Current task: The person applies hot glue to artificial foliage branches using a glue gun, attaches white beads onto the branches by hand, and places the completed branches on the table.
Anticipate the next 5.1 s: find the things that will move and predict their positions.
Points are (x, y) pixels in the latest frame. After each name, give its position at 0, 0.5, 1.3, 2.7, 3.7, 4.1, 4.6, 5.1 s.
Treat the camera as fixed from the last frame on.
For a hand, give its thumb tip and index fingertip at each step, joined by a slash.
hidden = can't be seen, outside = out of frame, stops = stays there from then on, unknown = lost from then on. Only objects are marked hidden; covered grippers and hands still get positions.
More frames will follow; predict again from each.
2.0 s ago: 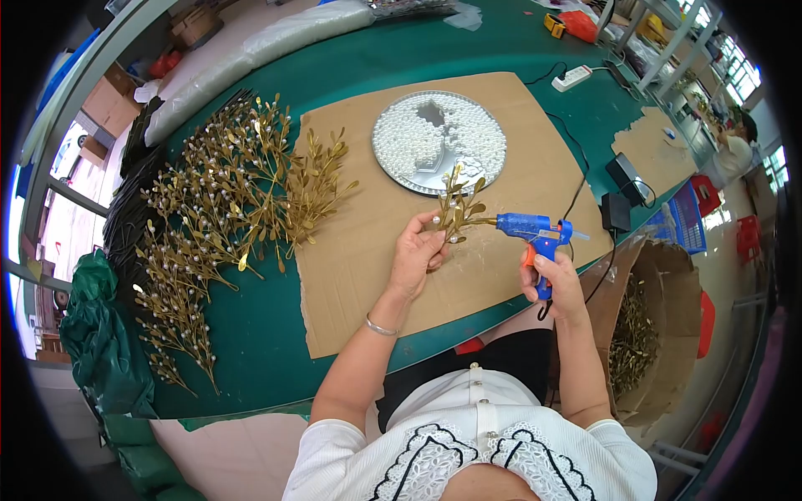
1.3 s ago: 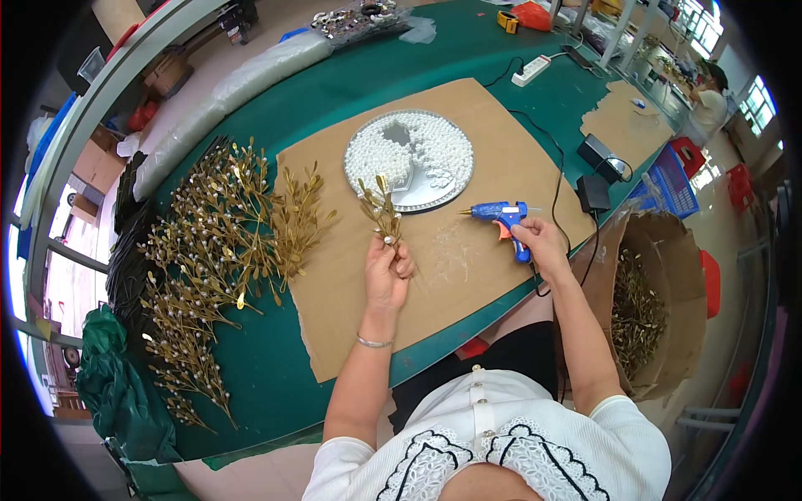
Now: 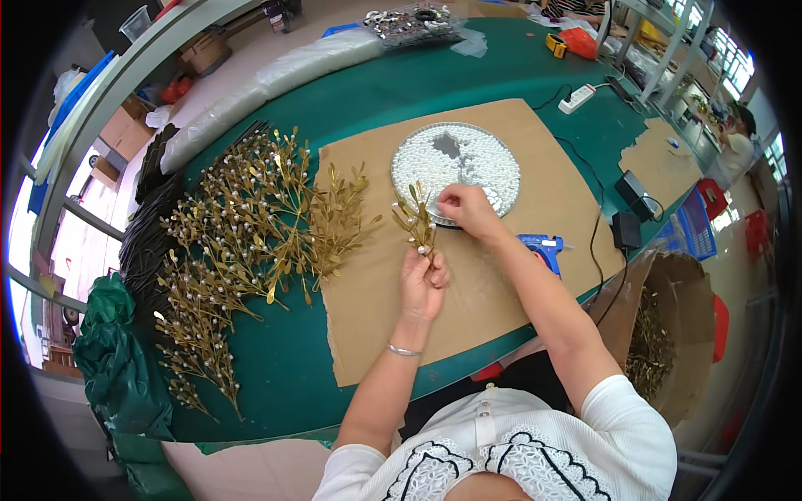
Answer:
blue hot glue gun: (543, 248) (543, 248) (543, 248) (543, 248) (543, 247) (559, 236) (568, 263) (562, 262)
gold leafy branch with white beads: (417, 223) (455, 233) (471, 237) (481, 241) (449, 231) (452, 227) (460, 233) (465, 234)
white pearl bead: hidden (519, 246) (506, 257) (496, 259) hidden hidden hidden hidden
left hand: (429, 255)/(426, 250) (455, 262)/(454, 251) (462, 263)/(455, 244) (469, 264)/(462, 244) (451, 265)/(450, 263) (450, 257)/(440, 242) stops
right hand: (445, 206)/(443, 204) (524, 250)/(519, 245) (508, 260)/(507, 251) (499, 267)/(499, 254) (554, 271)/(565, 263) (568, 272)/(573, 253) (561, 291)/(553, 285) (557, 289)/(549, 284)

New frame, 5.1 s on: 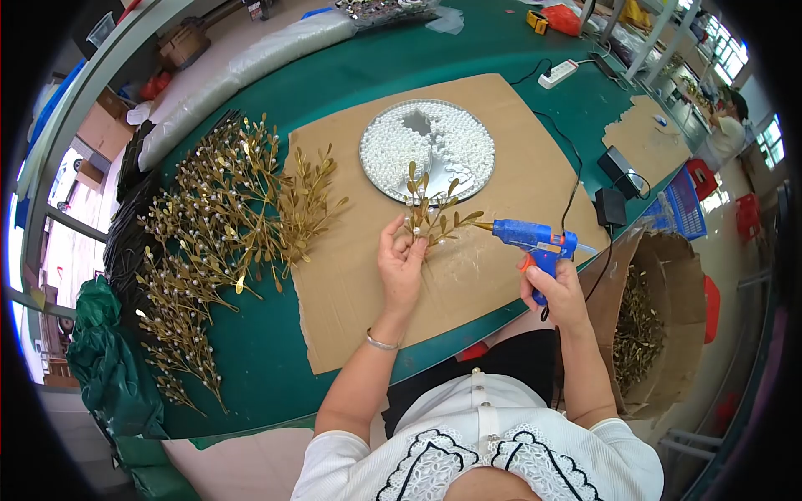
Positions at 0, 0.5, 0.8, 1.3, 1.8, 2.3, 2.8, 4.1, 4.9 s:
blue hot glue gun: (536, 240) (534, 241) (536, 242) (542, 218) (519, 220) stops
gold leafy branch with white beads: (432, 213) (433, 214) (435, 214) (375, 203) (366, 202) (375, 201) (391, 198) (440, 213) (442, 216)
left hand: (422, 240)/(404, 218) (423, 240)/(406, 217) (424, 241)/(406, 218) (392, 232)/(382, 223) (382, 232)/(371, 223) (392, 234)/(378, 222) (401, 232)/(391, 221) (432, 242)/(420, 222) (431, 244)/(412, 221)
right hand: (531, 270)/(523, 265) (529, 271)/(520, 268) (529, 271)/(521, 269) (552, 234)/(542, 231) (517, 197)/(519, 195) (466, 185)/(473, 181) (558, 187)/(550, 182) (511, 239)/(500, 233) (497, 232)/(494, 225)

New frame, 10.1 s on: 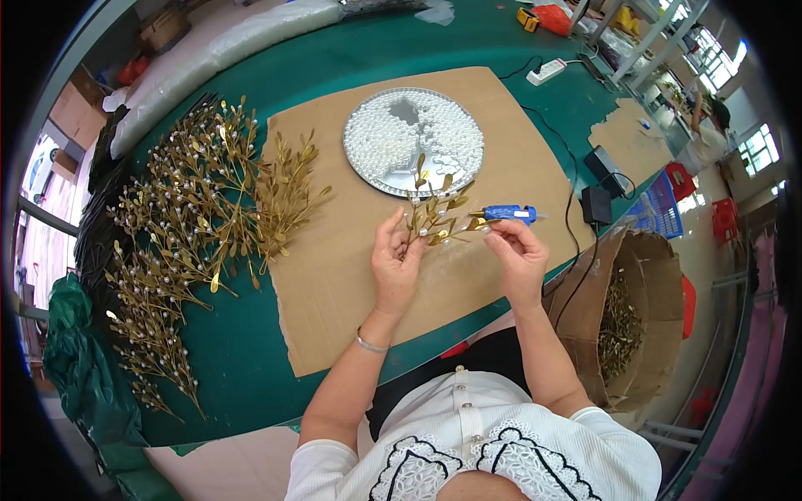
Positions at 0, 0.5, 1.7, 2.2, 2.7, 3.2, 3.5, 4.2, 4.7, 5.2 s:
gold leafy branch with white beads: (436, 212) (437, 212) (437, 208) (439, 211) (443, 211) (422, 199) (393, 195) (423, 193) (344, 246) (357, 262)
left hand: (423, 240)/(402, 210) (423, 240)/(402, 211) (424, 240)/(403, 212) (425, 241)/(403, 212) (427, 243)/(403, 215) (411, 233)/(411, 224) (397, 231)/(424, 225) (394, 225)/(399, 215) (324, 244)/(310, 231) (344, 263)/(344, 226)
right hand: (489, 237)/(493, 229) (484, 236)/(485, 232) (482, 233)/(490, 227) (491, 232)/(496, 229) (490, 234)/(497, 232) (519, 233)/(516, 233) (483, 270)/(481, 271) (468, 278)/(468, 275) (473, 276)/(475, 274) (475, 276)/(476, 274)

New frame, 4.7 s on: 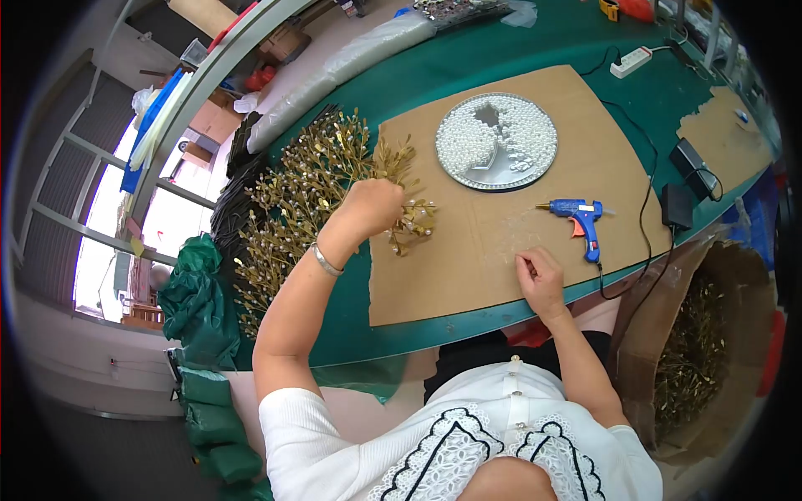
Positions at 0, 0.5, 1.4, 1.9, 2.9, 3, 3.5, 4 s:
gold leafy branch with white beads: (412, 222) (412, 231) (423, 276) (444, 278) (460, 268) (456, 267) (471, 259) (348, 270)
left hand: (396, 219)/(387, 209) (400, 231)/(404, 205) (430, 324)/(422, 328) (434, 324)/(423, 324) (445, 311)/(434, 316) (448, 309)/(436, 314) (446, 302)/(437, 305) (384, 313)/(392, 319)
right hand: (521, 260)/(522, 258) (522, 260)/(523, 258) (519, 259)/(518, 257) (505, 252)/(499, 257) (478, 256)/(481, 254) (469, 261)/(472, 257) (521, 211)/(524, 215) (685, 161)/(686, 182)

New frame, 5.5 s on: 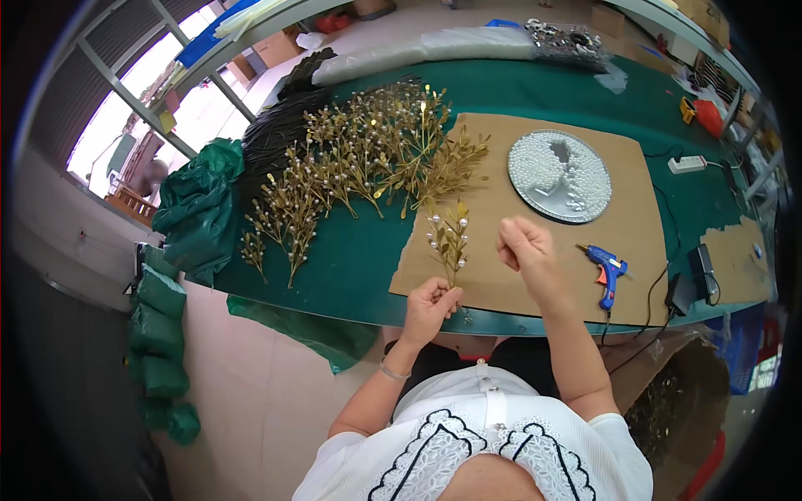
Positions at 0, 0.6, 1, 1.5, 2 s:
gold leafy branch with white beads: (449, 240) (458, 239) (449, 230) (373, 217) (275, 197)
left hand: (458, 290)/(454, 296) (460, 282)/(451, 285) (451, 271)/(441, 274) (402, 251)/(402, 255) (304, 221)/(312, 228)
right hand: (502, 228)/(499, 239) (488, 246)/(493, 246) (542, 223)/(536, 222) (583, 249)/(580, 269) (565, 302)/(565, 301)

